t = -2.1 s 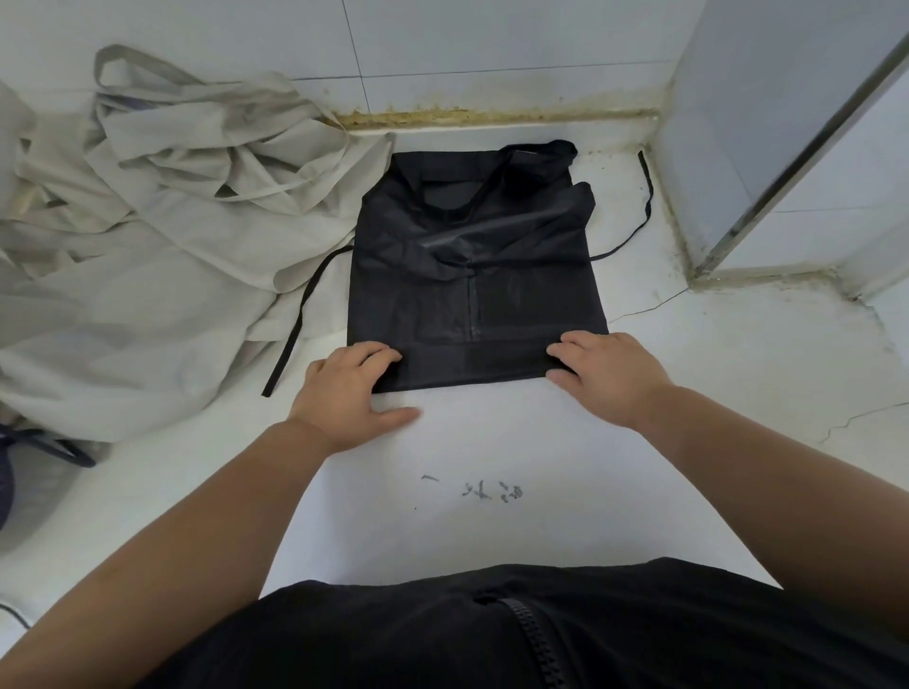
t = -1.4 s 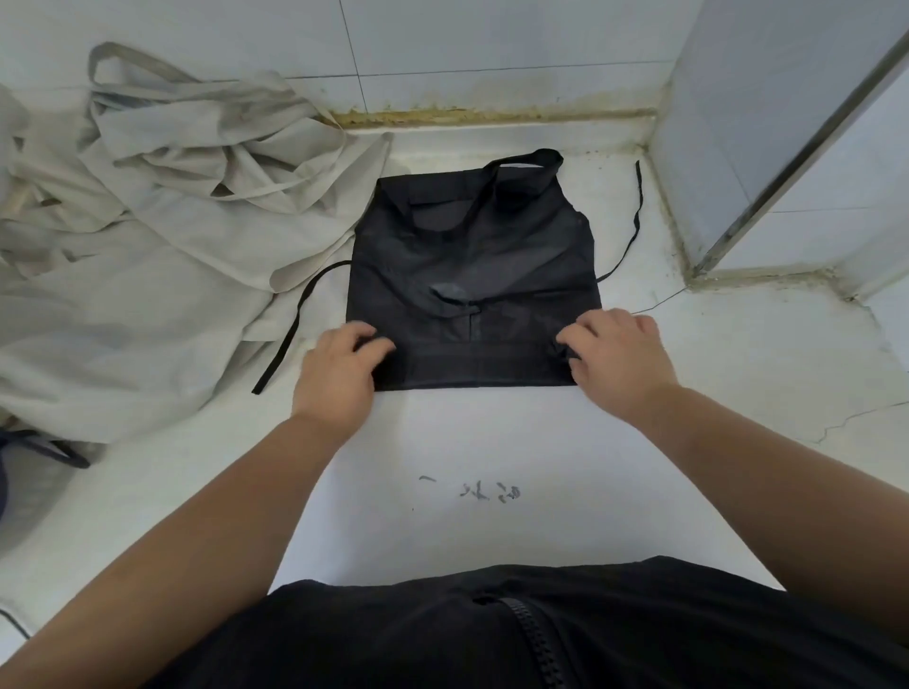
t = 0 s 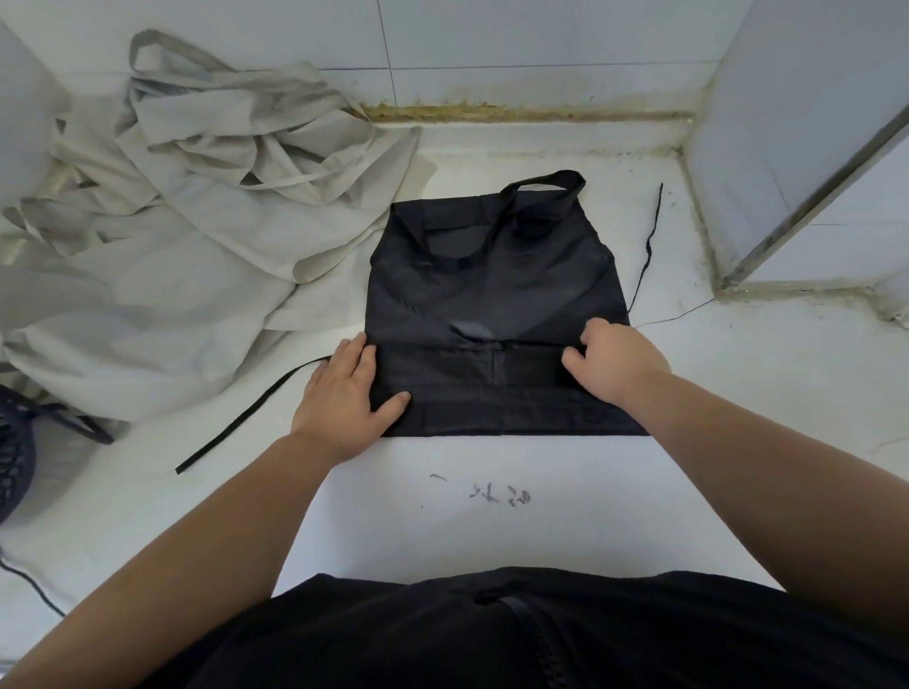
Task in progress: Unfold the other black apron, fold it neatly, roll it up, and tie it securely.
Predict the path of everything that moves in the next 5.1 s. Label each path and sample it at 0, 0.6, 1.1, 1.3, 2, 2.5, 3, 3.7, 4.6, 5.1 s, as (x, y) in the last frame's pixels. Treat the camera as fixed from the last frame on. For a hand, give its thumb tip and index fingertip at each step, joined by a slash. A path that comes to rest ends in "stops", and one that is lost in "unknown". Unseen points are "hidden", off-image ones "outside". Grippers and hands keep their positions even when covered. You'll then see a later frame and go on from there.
black apron with gold print: (497, 324) (495, 325) (495, 316) (494, 305) (491, 305) (488, 305) (485, 314) (484, 318) (478, 327) (477, 331)
left hand: (405, 388)/(371, 338) (395, 395)/(379, 361) (421, 415)/(417, 385) (393, 370)/(384, 363) (381, 364)/(369, 363) (375, 348)/(363, 353) (362, 356)/(356, 357) (361, 360)/(339, 372) (383, 359)/(381, 343) (428, 380)/(432, 356)
right hand: (571, 342)/(586, 335) (545, 376)/(550, 346) (550, 401)/(545, 367) (594, 374)/(583, 344) (585, 352)/(622, 367) (611, 344)/(653, 375) (593, 369)/(571, 332) (577, 349)/(573, 336) (574, 347)/(577, 325) (546, 357)/(574, 371)

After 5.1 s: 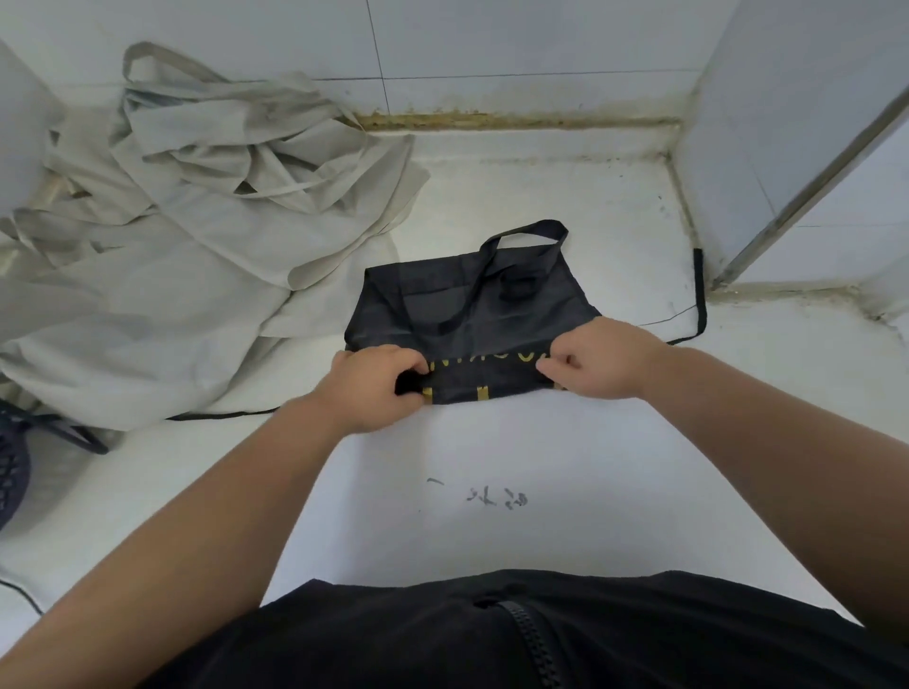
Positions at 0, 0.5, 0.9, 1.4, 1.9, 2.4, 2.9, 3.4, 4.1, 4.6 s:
black apron with gold print: (472, 335) (476, 333) (468, 354) (466, 355) (478, 393) (476, 385) (476, 381) (469, 385) (471, 371) (472, 376)
left hand: (423, 384)/(427, 360) (417, 381)/(421, 366) (416, 375)/(414, 334) (425, 378)/(438, 342) (425, 367)/(411, 340) (412, 348)/(400, 288) (426, 358)/(424, 324) (463, 484)/(435, 394) (439, 382)/(431, 357) (455, 436)/(440, 365)
right hand: (540, 360)/(568, 373) (544, 364)/(564, 375) (540, 347)/(554, 346) (518, 393)/(520, 350) (516, 347)/(553, 316) (544, 295)/(549, 295) (514, 318)/(517, 310) (511, 456)/(510, 392) (535, 364)/(544, 361) (522, 406)/(522, 366)

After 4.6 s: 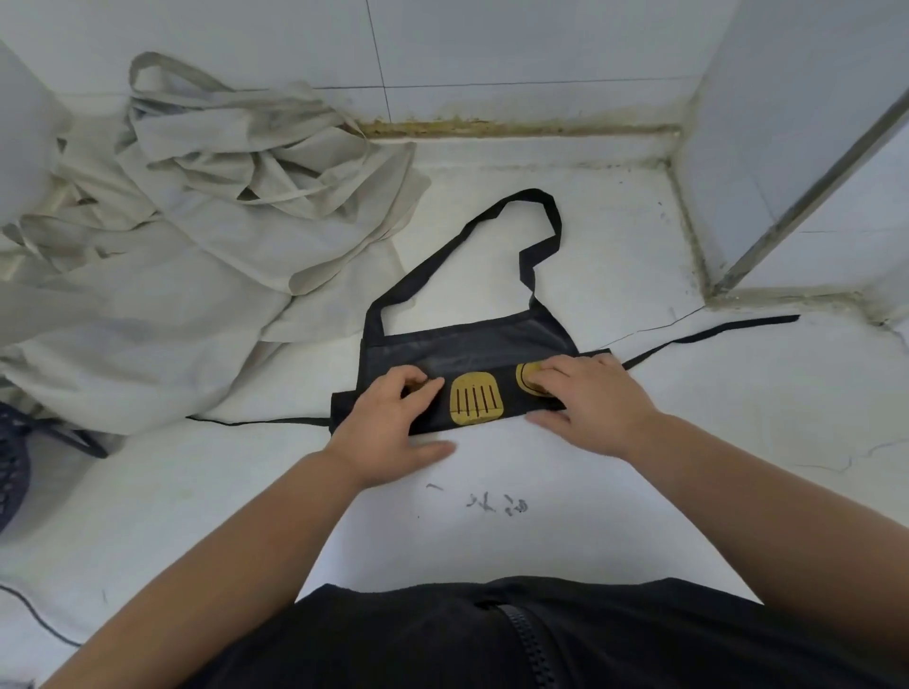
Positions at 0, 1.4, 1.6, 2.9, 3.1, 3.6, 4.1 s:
black apron with gold print: (472, 381) (454, 370) (473, 376) (488, 351) (481, 366) (470, 370) (460, 371)
left hand: (454, 441)/(440, 370) (385, 352)/(342, 361) (396, 377)/(387, 347) (412, 392)/(424, 378) (415, 404)/(431, 370) (394, 421)/(428, 366) (415, 390)/(423, 371)
right hand: (522, 411)/(522, 372) (489, 393)/(509, 359) (488, 396)/(509, 361) (524, 322)/(539, 316) (544, 348)/(546, 323) (528, 416)/(510, 361) (486, 388)/(484, 357)

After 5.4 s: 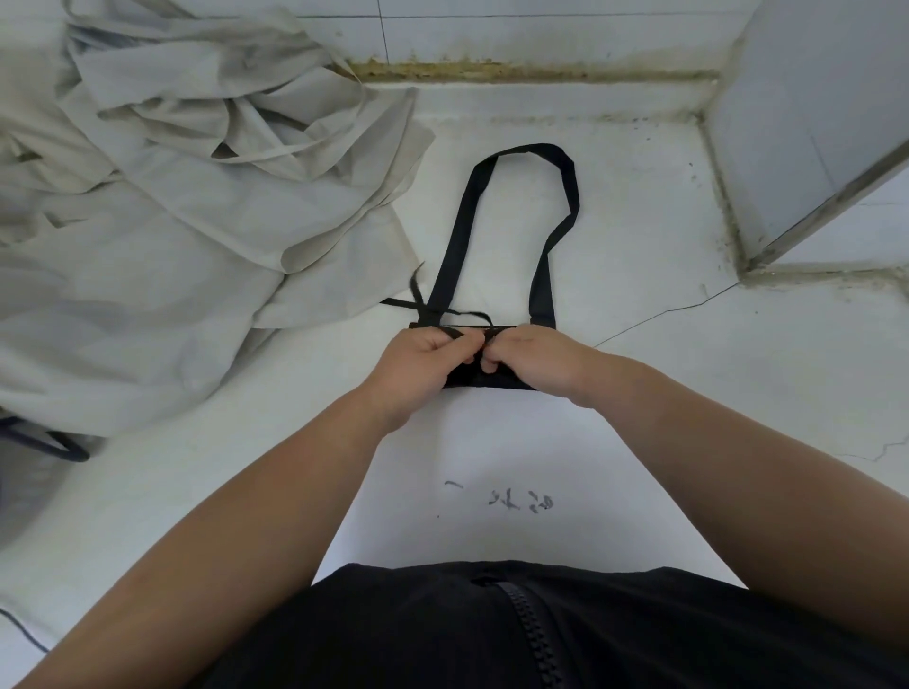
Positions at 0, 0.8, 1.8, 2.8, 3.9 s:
left hand: (479, 331)/(473, 360) (474, 336)/(488, 330) (454, 339)/(468, 332) (405, 328)/(412, 340) (458, 331)/(414, 326)
right hand: (485, 350)/(488, 371) (482, 341)/(479, 352) (521, 326)/(526, 340) (558, 336)/(561, 336) (523, 321)/(549, 352)

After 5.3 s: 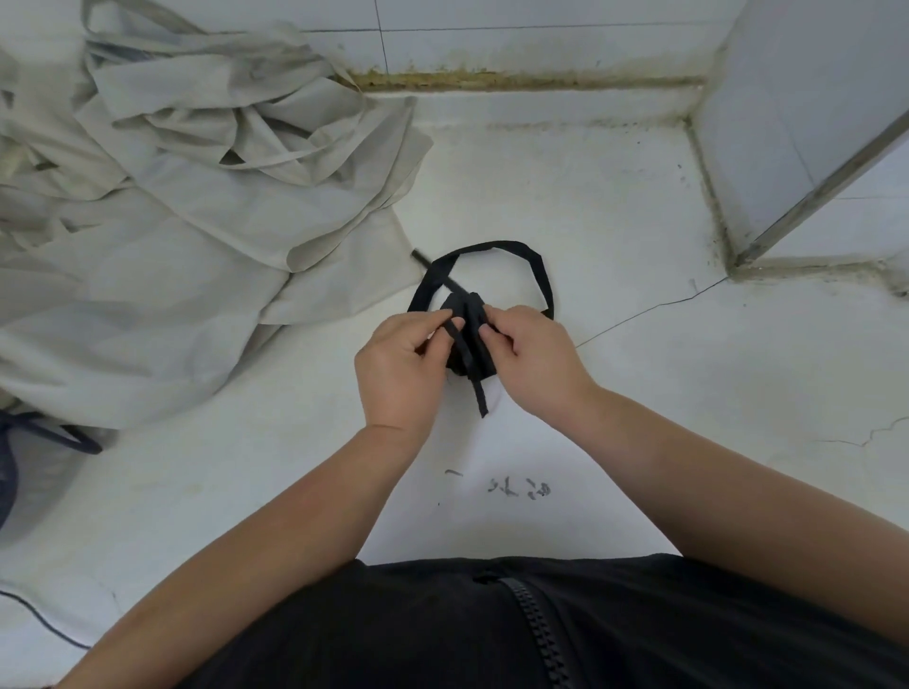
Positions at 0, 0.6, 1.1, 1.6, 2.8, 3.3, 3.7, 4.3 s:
black apron with gold print: (470, 335) (474, 351) (470, 361) (478, 371) (460, 354) stops
left hand: (444, 321)/(452, 308) (452, 328)/(458, 315) (465, 340)/(464, 315) (475, 353)/(468, 353) (443, 323)/(450, 332) (440, 327)/(448, 334) (440, 330)/(446, 338) (447, 330)/(453, 338)
right hand: (485, 320)/(488, 342) (477, 325)/(463, 314) (476, 331)/(453, 321) (465, 322)/(480, 330) (458, 333)/(458, 334) (478, 350)/(433, 331) (472, 344)/(448, 340) (458, 328)/(457, 332)

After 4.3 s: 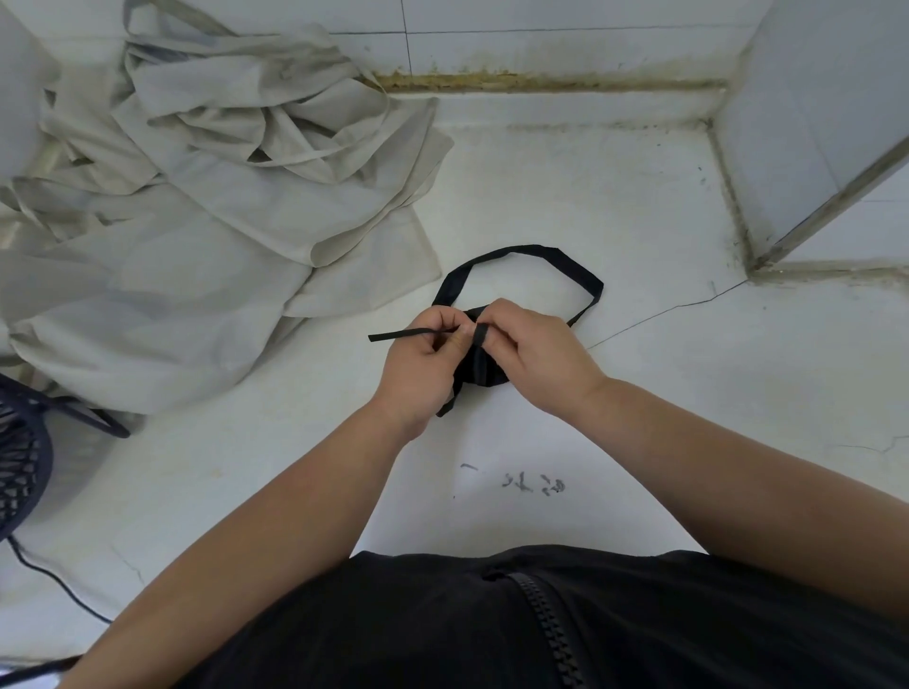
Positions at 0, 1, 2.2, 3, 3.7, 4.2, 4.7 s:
black apron with gold print: (479, 354) (469, 325) (466, 338) (470, 344) (483, 354) (482, 360) (489, 356)
left hand: (465, 326)/(472, 334) (425, 321)/(432, 329) (437, 315)/(449, 309) (432, 300)/(450, 316) (475, 339)/(471, 321) (457, 340)/(457, 326) (469, 341)/(475, 333)
right hand: (477, 324)/(476, 328) (522, 291)/(507, 307) (480, 313)/(495, 347) (469, 300)/(486, 326) (481, 313)/(494, 349) (476, 335)/(466, 351) (488, 338)/(505, 340)

